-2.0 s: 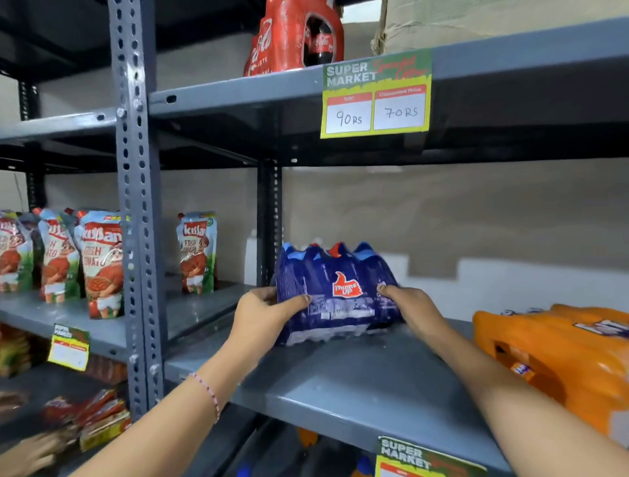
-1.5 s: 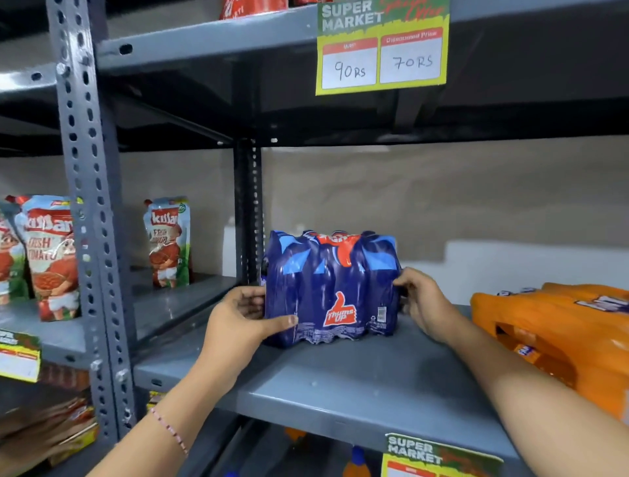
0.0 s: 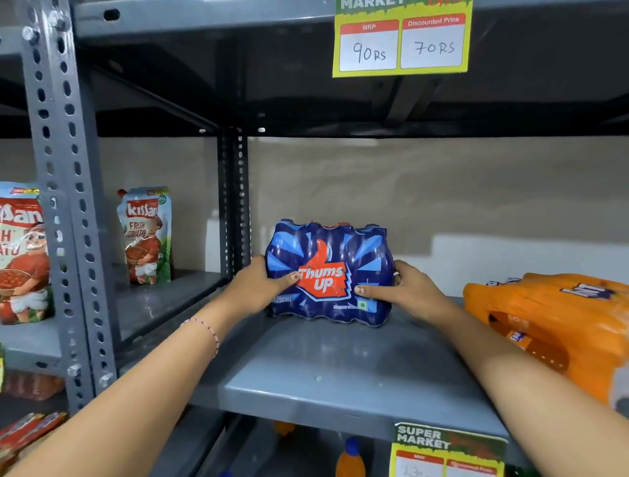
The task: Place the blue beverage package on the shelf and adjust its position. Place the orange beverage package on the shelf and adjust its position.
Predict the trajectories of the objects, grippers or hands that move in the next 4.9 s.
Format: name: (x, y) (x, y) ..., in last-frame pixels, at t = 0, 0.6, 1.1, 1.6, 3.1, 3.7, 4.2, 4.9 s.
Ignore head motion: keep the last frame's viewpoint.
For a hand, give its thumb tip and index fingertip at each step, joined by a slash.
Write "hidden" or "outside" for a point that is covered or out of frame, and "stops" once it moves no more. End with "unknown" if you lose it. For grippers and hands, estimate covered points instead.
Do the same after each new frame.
blue Thums Up bottle pack: (329, 272) (329, 300) (326, 310) (411, 311) stops
orange Fanta bottle pack: (555, 329) (555, 329) (555, 329) (555, 329) (579, 308) (509, 295) (525, 300) (540, 337)
left hand: (302, 272)/(279, 264) (278, 304)/(262, 280) (278, 314)/(260, 289) (591, 289)/(567, 326) (616, 314)/(589, 284) (466, 262)/(465, 290) (518, 302)/(467, 294) (554, 343)/(485, 336)
right hand: (358, 294)/(371, 270) (369, 332)/(383, 305) (380, 344)/(391, 325) (593, 247)/outside outside (597, 306)/(577, 290) (620, 333)/(591, 313) outside

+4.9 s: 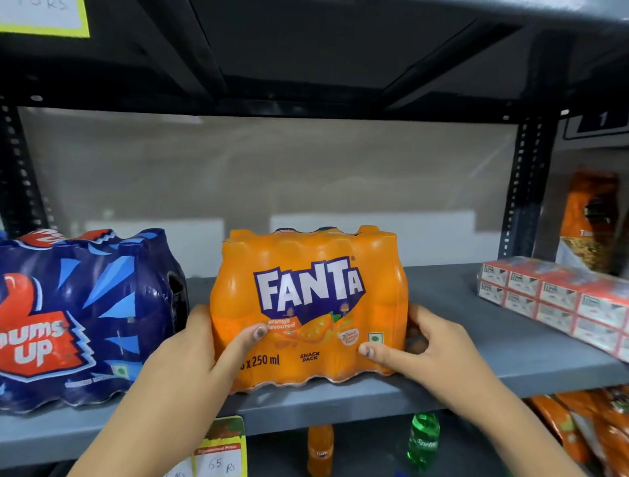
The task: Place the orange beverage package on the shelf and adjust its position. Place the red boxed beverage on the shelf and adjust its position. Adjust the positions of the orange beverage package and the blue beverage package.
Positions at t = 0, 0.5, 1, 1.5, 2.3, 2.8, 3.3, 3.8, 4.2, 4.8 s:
orange Fanta bottle pack: (310, 307) (303, 306) (296, 306) stops
red Maaza carton pack: (558, 300) (611, 308) outside outside (612, 303) (494, 280) (531, 303) (582, 318) (626, 313) (615, 307)
right hand: (365, 349)/(375, 315) (589, 294)/outside (611, 348)/(608, 278) outside outside/(507, 293) (504, 243)/(504, 261) (541, 255)/(544, 276) (596, 254)/(561, 274) outside outside

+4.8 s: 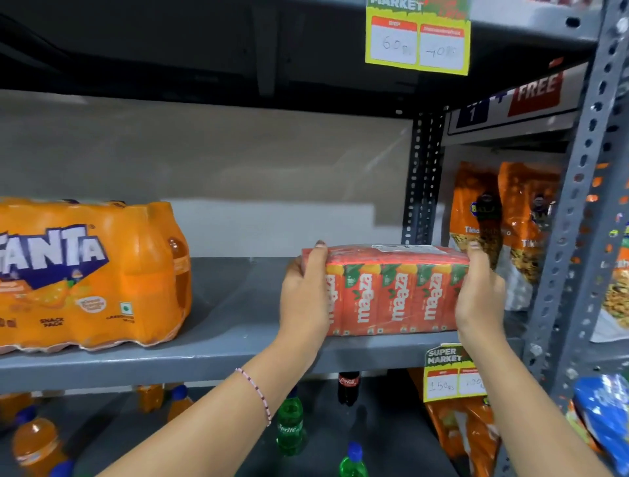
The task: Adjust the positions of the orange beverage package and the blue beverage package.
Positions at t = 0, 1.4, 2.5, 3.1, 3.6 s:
orange Fanta bottle pack: (84, 275) (182, 276) (187, 278) stops
red Maaza carton pack: (388, 291) (369, 288) hidden hidden hidden
left hand: (323, 244)/(331, 264) (105, 270)/(101, 259) outside outside outside
right hand: (474, 244)/(451, 267) (205, 328)/(260, 278) outside outside outside/(21, 258)

